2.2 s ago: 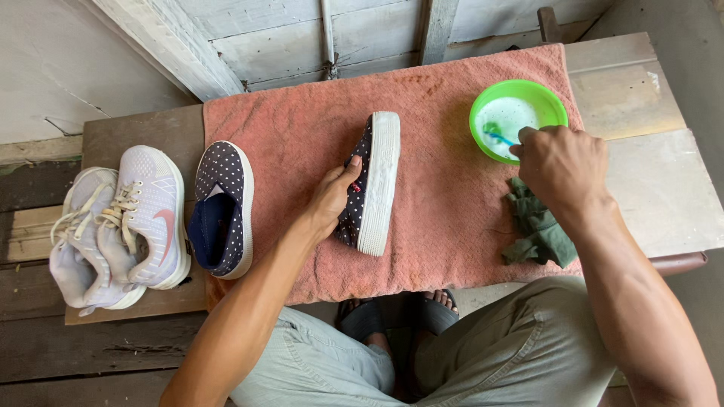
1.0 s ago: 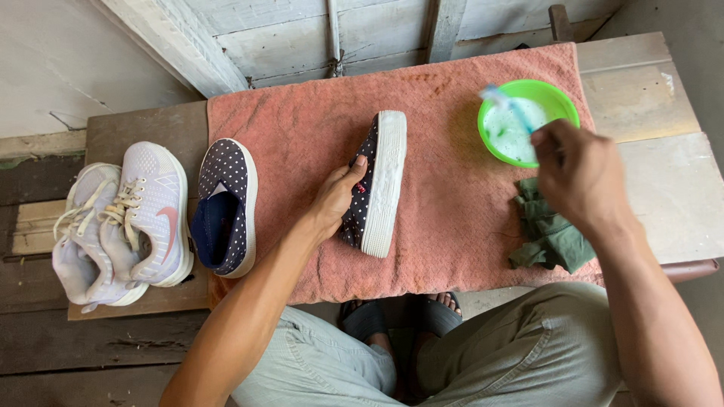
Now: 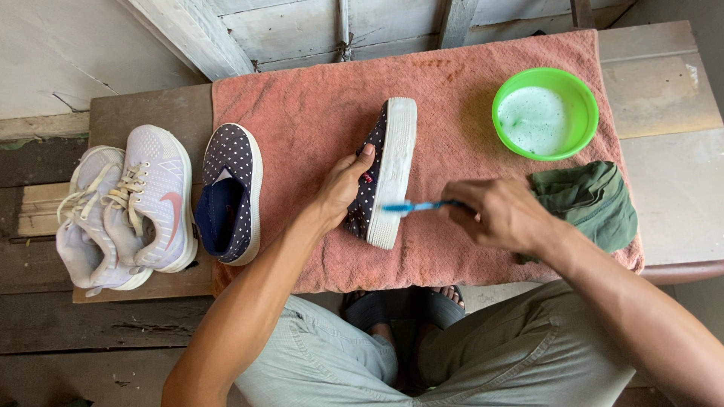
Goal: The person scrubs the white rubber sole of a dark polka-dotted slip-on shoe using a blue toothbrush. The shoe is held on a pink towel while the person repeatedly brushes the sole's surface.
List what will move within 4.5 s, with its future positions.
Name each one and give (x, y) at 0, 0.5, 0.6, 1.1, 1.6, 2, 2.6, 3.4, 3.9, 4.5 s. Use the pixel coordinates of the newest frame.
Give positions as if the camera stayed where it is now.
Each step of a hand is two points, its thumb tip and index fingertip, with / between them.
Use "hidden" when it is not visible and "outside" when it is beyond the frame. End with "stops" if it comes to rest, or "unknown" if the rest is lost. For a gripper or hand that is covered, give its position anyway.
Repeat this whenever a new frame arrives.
blue toothbrush: (431, 206) (426, 201) (433, 188) (427, 211) (425, 210) (431, 194) (423, 214) (427, 200) (422, 214) (423, 216)
right hand: (447, 208)/(440, 206) (445, 205)/(442, 204) (453, 194)/(451, 190) (443, 214)/(438, 216) (445, 214)/(437, 216) (451, 202)/(443, 198) (441, 218)/(433, 216) (446, 208)/(440, 206) (442, 218)/(437, 217) (442, 220)/(435, 217)

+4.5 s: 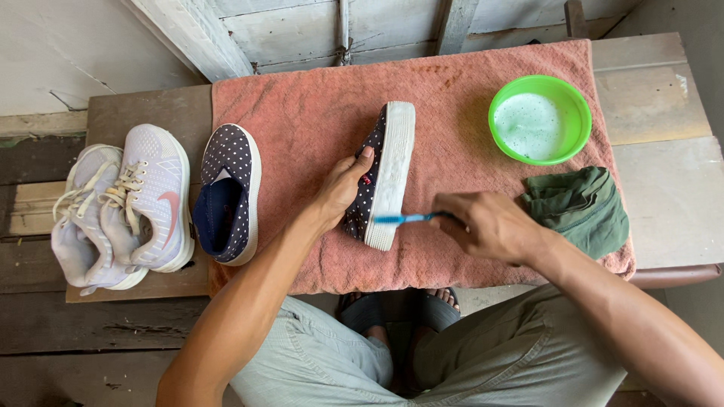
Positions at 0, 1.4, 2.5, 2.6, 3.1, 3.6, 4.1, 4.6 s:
dark polka-dot slip-on shoe: (381, 176) (381, 177) (382, 177) (382, 177) (380, 186) (379, 199) stops
blue toothbrush: (421, 217) (425, 207) (426, 207) (424, 205) (441, 173) (437, 187) (447, 172) (442, 180)
left hand: (383, 142)/(388, 168) (384, 141)/(386, 172) (379, 139)/(380, 170) (384, 137)/(381, 171) (386, 142)/(377, 176) (387, 164)/(377, 188) (386, 164)/(383, 181) (385, 164)/(376, 185)
right hand: (440, 221)/(432, 218) (443, 215)/(439, 207) (443, 213)/(438, 213) (440, 209)/(436, 210) (459, 186)/(456, 177) (453, 194)/(451, 194) (463, 184)/(461, 182) (459, 189)/(456, 191)

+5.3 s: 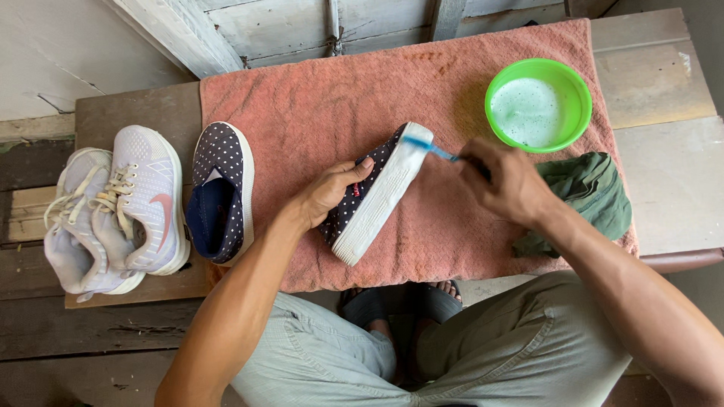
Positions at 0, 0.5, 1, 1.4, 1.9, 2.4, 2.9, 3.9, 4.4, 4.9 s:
dark polka-dot slip-on shoe: (374, 193) (381, 181) (381, 173) (380, 171) (383, 173) (381, 173) (381, 171) (372, 163) stops
blue toothbrush: (445, 154) (441, 162) (434, 171) (432, 179) (427, 208) (429, 200) (430, 200) (418, 217) (429, 202) (427, 204)
left hand: (380, 157)/(375, 180) (376, 149)/(386, 160) (378, 135)/(383, 157) (375, 134)/(383, 156) (375, 135)/(380, 161) (375, 135)/(376, 163) (379, 134)/(385, 159) (367, 123)/(369, 155) (366, 123)/(371, 151) (363, 125)/(370, 148)
right hand: (461, 167)/(458, 164) (460, 175)/(457, 167) (452, 182)/(452, 176) (452, 186)/(444, 186) (445, 209)/(438, 211) (449, 201)/(439, 203) (449, 206)/(440, 203) (436, 219)/(428, 213) (448, 205)/(436, 198) (446, 207)/(435, 198)

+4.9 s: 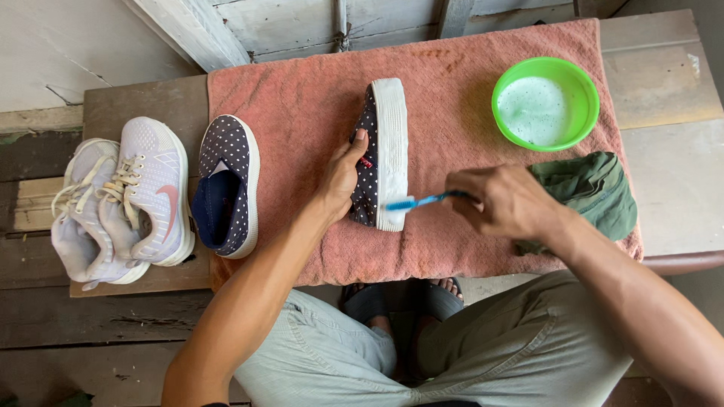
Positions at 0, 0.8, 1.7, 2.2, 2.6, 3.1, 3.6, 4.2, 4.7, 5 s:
dark polka-dot slip-on shoe: (381, 156) (380, 155) (380, 156) (379, 158) (380, 154) (379, 157) (389, 178) (383, 193) stops
blue toothbrush: (432, 199) (437, 197) (430, 200) (430, 200) (427, 215) (423, 210) (439, 187) (448, 172) (433, 190) (441, 180)
left hand: (371, 118)/(377, 142) (370, 119)/(370, 149) (370, 119)/(370, 148) (368, 119)/(369, 151) (374, 115)/(371, 148) (371, 118)/(373, 150) (390, 139)/(392, 165) (397, 152)/(385, 176) (395, 161)/(388, 181) (394, 164)/(384, 181)
right hand: (451, 202)/(440, 194) (461, 201)/(448, 192) (450, 202)/(438, 194) (448, 206)/(439, 199) (446, 218)/(437, 211) (442, 210)/(428, 203) (455, 193)/(449, 191) (464, 181)/(461, 178) (450, 200)/(446, 195) (459, 187)/(451, 184)

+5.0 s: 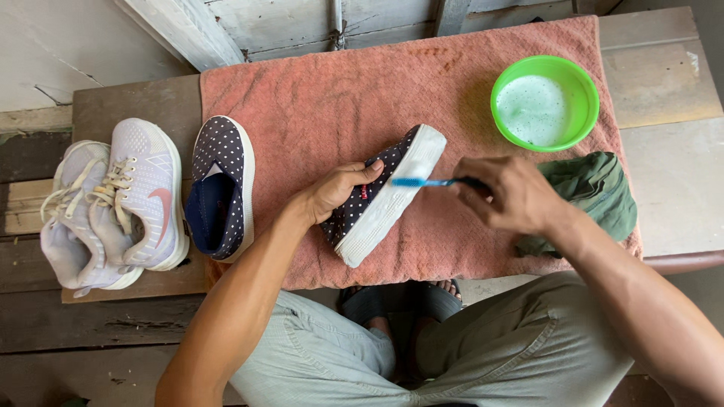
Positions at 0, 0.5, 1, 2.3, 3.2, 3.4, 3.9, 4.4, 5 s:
blue toothbrush: (440, 183) (443, 182) (452, 169) (445, 179) (460, 160) (438, 186) (461, 163) (445, 186) (454, 176)
right hand: (458, 190)/(450, 187) (459, 188)/(455, 186) (467, 174)/(466, 178) (464, 186)/(456, 180) (476, 168)/(474, 168) (458, 195)/(453, 190) (479, 177)/(479, 166) (465, 194)/(456, 186) (475, 186)/(467, 175)

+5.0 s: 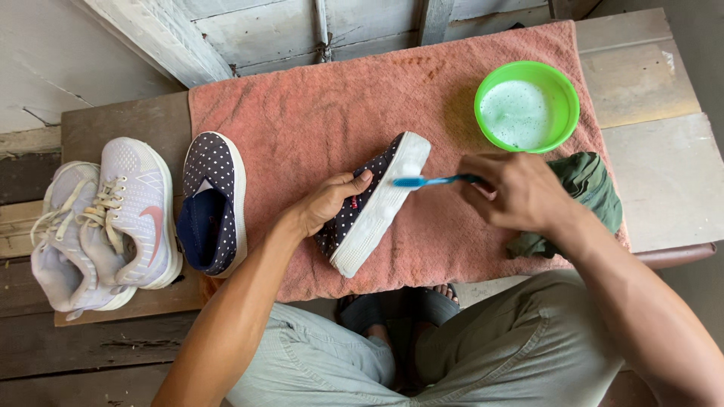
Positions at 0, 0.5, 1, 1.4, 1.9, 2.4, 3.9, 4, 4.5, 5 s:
dark polka-dot slip-on shoe: (371, 203) (370, 201) (372, 200) (372, 201) (371, 202) (372, 200) (369, 193) (368, 193) (364, 180) (364, 180)
blue toothbrush: (441, 180) (446, 165) (440, 175) (451, 145) (447, 150) (451, 146) (423, 177) (427, 157) (421, 170) (421, 166)
left hand: (379, 171)/(368, 196) (378, 168)/(369, 193) (380, 172)/(371, 195) (382, 173)/(374, 198) (383, 168)/(369, 195) (380, 167)/(368, 192) (363, 159)/(371, 170) (360, 159)/(367, 171) (353, 148)/(361, 161) (360, 145)/(363, 163)
right hand: (462, 189)/(454, 178) (461, 174)/(461, 176) (455, 182)/(453, 179) (465, 152)/(464, 161) (460, 157)/(457, 166) (466, 152)/(461, 162) (442, 185)/(440, 178) (446, 167)/(444, 167) (439, 178)/(436, 179) (438, 175)/(438, 174)

